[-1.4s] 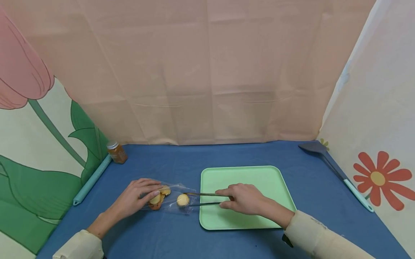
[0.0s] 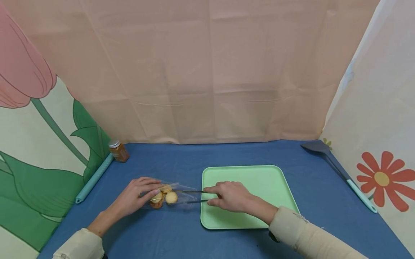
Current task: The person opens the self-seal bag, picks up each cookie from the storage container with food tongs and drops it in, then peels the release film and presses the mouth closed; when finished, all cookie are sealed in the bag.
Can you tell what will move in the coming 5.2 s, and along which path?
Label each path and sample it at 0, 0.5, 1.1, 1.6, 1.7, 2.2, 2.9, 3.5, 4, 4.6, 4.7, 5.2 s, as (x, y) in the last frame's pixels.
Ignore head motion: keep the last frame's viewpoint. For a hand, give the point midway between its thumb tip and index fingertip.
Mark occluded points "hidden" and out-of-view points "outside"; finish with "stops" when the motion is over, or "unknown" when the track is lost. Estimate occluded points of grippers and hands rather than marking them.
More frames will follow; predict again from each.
metal food tongs: (205, 196) (202, 196) (204, 195) (224, 196) (230, 197) (267, 197) (317, 190) (329, 191) (327, 194) (324, 195) (326, 199) (326, 199)
right hand: (203, 198) (200, 197) (203, 197) (222, 198) (229, 198) (267, 200) (311, 191) (325, 192) (324, 196) (318, 194) (311, 187) (258, 178)

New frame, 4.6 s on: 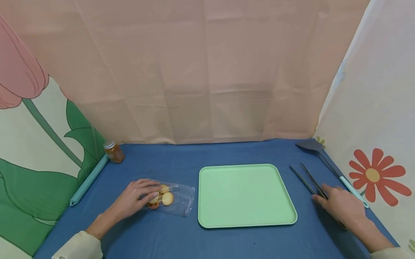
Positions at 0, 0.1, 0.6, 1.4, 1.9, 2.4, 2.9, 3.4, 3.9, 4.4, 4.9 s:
right hand: (312, 191) (306, 184) (255, 176) (199, 192) (190, 192) (189, 192) (190, 189) (189, 184) (186, 181) (186, 180) (184, 179)

